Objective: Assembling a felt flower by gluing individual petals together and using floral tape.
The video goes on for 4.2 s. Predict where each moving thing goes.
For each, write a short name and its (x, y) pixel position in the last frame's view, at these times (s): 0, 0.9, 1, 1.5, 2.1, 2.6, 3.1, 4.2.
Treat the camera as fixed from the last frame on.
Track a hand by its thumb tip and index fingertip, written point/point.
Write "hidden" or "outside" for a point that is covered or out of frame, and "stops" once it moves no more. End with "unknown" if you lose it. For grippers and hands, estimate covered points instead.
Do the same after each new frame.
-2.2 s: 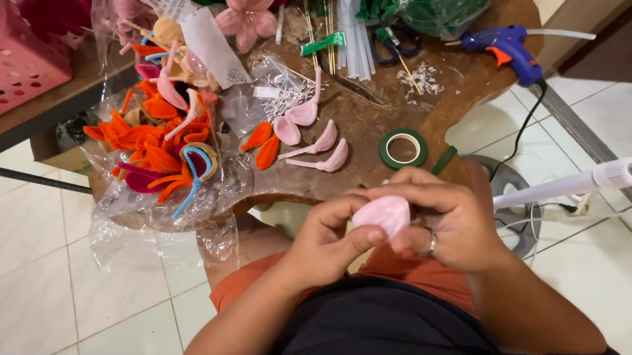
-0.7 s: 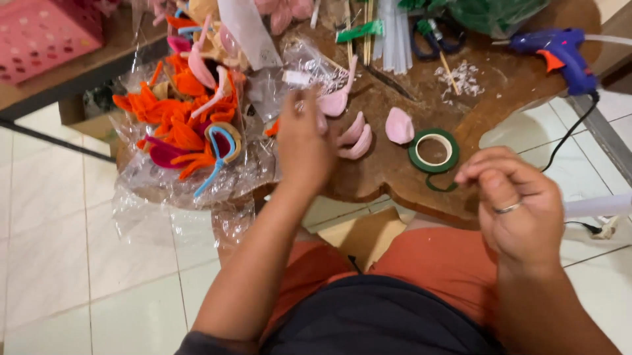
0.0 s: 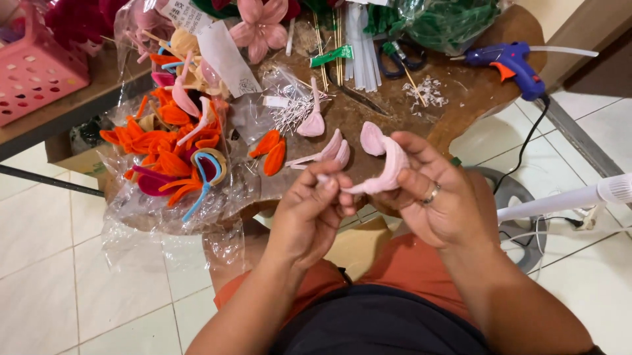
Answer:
pink fuzzy petal with stem: (392, 168) (391, 190) (390, 191) (388, 188) (378, 180) (378, 180) (376, 184) (376, 195)
left hand: (338, 188)/(339, 169) (388, 222)/(387, 216) (386, 222)/(385, 217) (390, 219)/(390, 210) (381, 207)/(375, 203) (381, 208)/(378, 203) (383, 213)/(378, 208) (376, 214)/(381, 219)
right hand: (400, 181)/(394, 142) (378, 203)/(368, 180) (376, 201)/(367, 183) (389, 186)/(370, 181) (388, 200)/(388, 187) (381, 203)/(382, 186) (385, 201)/(387, 189) (369, 196)/(361, 200)

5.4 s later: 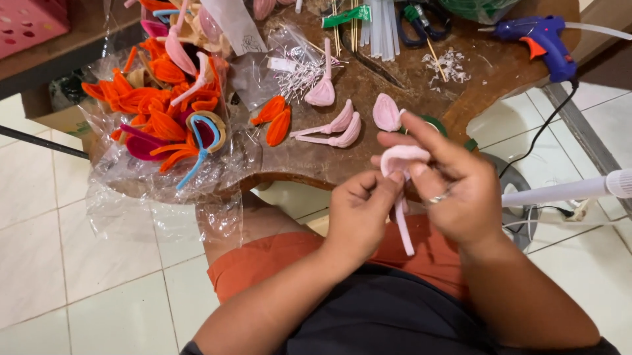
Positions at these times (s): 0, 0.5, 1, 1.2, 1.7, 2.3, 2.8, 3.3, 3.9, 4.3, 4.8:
pink fuzzy petal with stem: (400, 156) (392, 157) (373, 155) (389, 156) (400, 159) (376, 165) (374, 168) (377, 166) (370, 169) (395, 192) (398, 171)
left hand: (396, 175)/(399, 202) (389, 177)/(379, 201) (374, 167)/(386, 156) (369, 165)/(386, 148) (380, 167)/(388, 139) (378, 170)/(397, 156) (364, 170)/(376, 144) (368, 169)/(379, 143) (356, 171)/(378, 145) (371, 199)/(387, 174) (402, 212)/(395, 188)
right hand: (410, 164)/(402, 120) (404, 159)/(396, 140) (395, 173)/(393, 168) (381, 173)/(373, 160) (388, 171)/(381, 165) (378, 182)/(375, 189) (380, 173)/(380, 181) (377, 175)/(374, 180) (369, 181)/(367, 190) (376, 193)/(372, 207) (411, 191)/(400, 172)

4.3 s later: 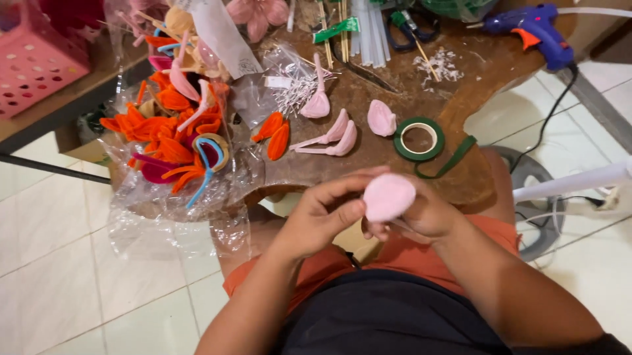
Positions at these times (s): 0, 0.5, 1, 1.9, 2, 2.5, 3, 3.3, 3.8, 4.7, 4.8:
pink fuzzy petal with stem: (388, 197) (388, 177) (400, 170) (386, 182) (381, 181) (380, 201) (342, 186) (358, 159) (373, 147) stops
pink fuzzy petal with stem: (316, 105) (316, 105) (316, 105) (316, 105) (316, 105) (316, 105) (316, 105) (316, 105) (316, 105) (378, 180) (380, 177)
left hand: (362, 206)/(378, 181) (393, 216)/(385, 194) (388, 210)/(387, 200) (373, 215)/(380, 203) (371, 215)/(375, 206) (373, 229)/(373, 221) (339, 211)/(333, 208) (361, 186)/(354, 181) (322, 124)/(338, 112) (382, 215)/(378, 190) (377, 207)/(375, 192)
right hand: (370, 199)/(367, 214) (402, 195)/(391, 177) (390, 209)/(393, 188) (377, 199)/(388, 199) (371, 202)/(381, 199) (372, 212)/(355, 186) (446, 138)/(406, 140) (477, 124)/(453, 118) (466, 127)/(451, 121) (402, 178)/(381, 172) (402, 171)/(387, 167)

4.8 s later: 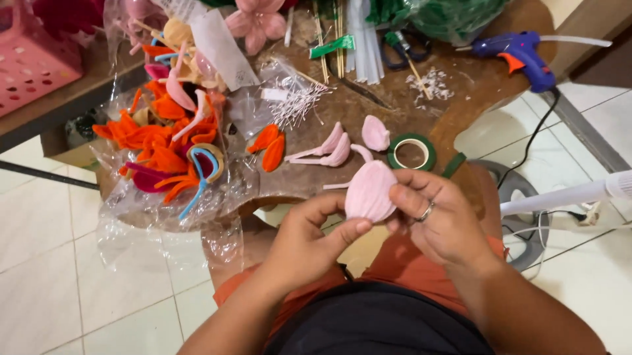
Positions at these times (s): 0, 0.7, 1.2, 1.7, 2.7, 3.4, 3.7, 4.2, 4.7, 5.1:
pink fuzzy petal with stem: (371, 191) (352, 209) (364, 207) (390, 217) (398, 245) (342, 184) (346, 186) (395, 200) (390, 215) (371, 203)
left hand: (369, 223)/(368, 208) (344, 236)/(351, 232) (357, 239)/(363, 216) (371, 244)/(381, 236) (377, 269)/(394, 263) (346, 218)/(348, 205) (351, 211)/(353, 208) (386, 238)/(379, 226) (380, 256)/(375, 247) (365, 237)/(360, 226)
right hand: (394, 188)/(378, 183) (487, 153)/(490, 146) (438, 191)/(415, 176) (391, 248)/(353, 200) (430, 244)/(401, 220) (383, 220)/(380, 204) (354, 227)/(361, 221) (387, 199)/(388, 210) (376, 214)/(387, 233) (378, 194)/(378, 214)

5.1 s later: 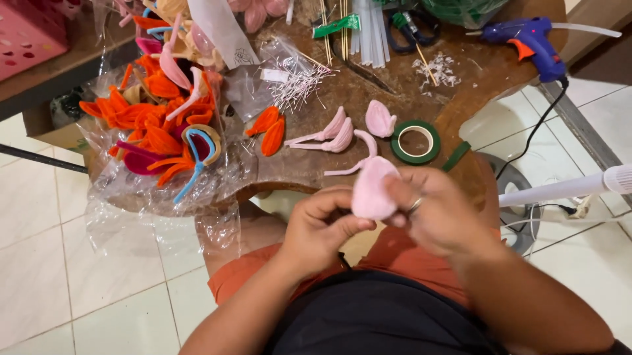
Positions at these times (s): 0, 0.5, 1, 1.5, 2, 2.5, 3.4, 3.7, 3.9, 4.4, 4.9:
pink fuzzy petal with stem: (375, 188) (353, 181) (364, 182) (383, 186) (370, 173) (355, 166) (314, 142) (322, 146) (321, 146) (317, 143) (324, 146)
blue hot glue gun: (530, 40) (530, 40) (530, 40) (530, 40) (533, 34) (560, 69) (475, 217) (462, 212) stops
left hand: (370, 222)/(366, 211) (354, 213)/(349, 195) (364, 213)/(368, 193) (380, 218)/(386, 204) (364, 204)/(368, 180) (345, 191)/(353, 183) (305, 162)/(320, 164) (311, 165)/(327, 160) (311, 168)/(327, 157) (308, 169)/(323, 150) (315, 170)/(331, 154)
right hand: (386, 179)/(384, 199) (579, 88)/(578, 84) (541, 47)/(555, 33) (377, 193)/(377, 161) (540, 56)/(563, 45) (532, 137)/(539, 106) (463, 247)/(490, 177) (449, 241)/(467, 187) (446, 241)/(463, 186) (446, 241)/(460, 188) (444, 244)/(460, 192)

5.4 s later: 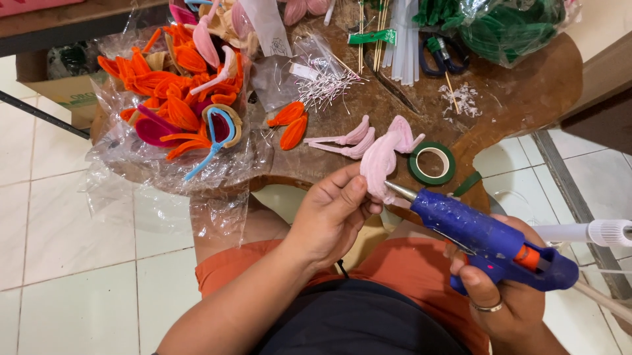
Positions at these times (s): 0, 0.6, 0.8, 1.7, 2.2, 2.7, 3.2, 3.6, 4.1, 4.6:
pink fuzzy petal with stem: (377, 165) (381, 169) (383, 169) (372, 158) (365, 149) (361, 147) (315, 124) (303, 116) (288, 121) (311, 145)
blue hot glue gun: (487, 244) (497, 239) (499, 238) (486, 243) (479, 241) (466, 232) (557, 91) (544, 89) (552, 93) (552, 93)
left hand: (363, 182)/(377, 178) (367, 187)/(380, 182) (369, 188)/(382, 180) (360, 179)/(376, 168) (352, 172)/(371, 164) (344, 176)/(348, 157) (306, 148)/(314, 138) (295, 138)/(302, 127) (279, 147)/(288, 131) (296, 171)/(304, 156)
right hand: (470, 270)/(499, 223) (476, 264)/(501, 217) (478, 263)/(505, 215) (469, 271)/(494, 220) (465, 270)/(490, 222) (462, 260)/(481, 211) (567, 97)/(568, 94) (558, 87)/(565, 88) (590, 85)/(600, 78) (411, 178)/(395, 159)

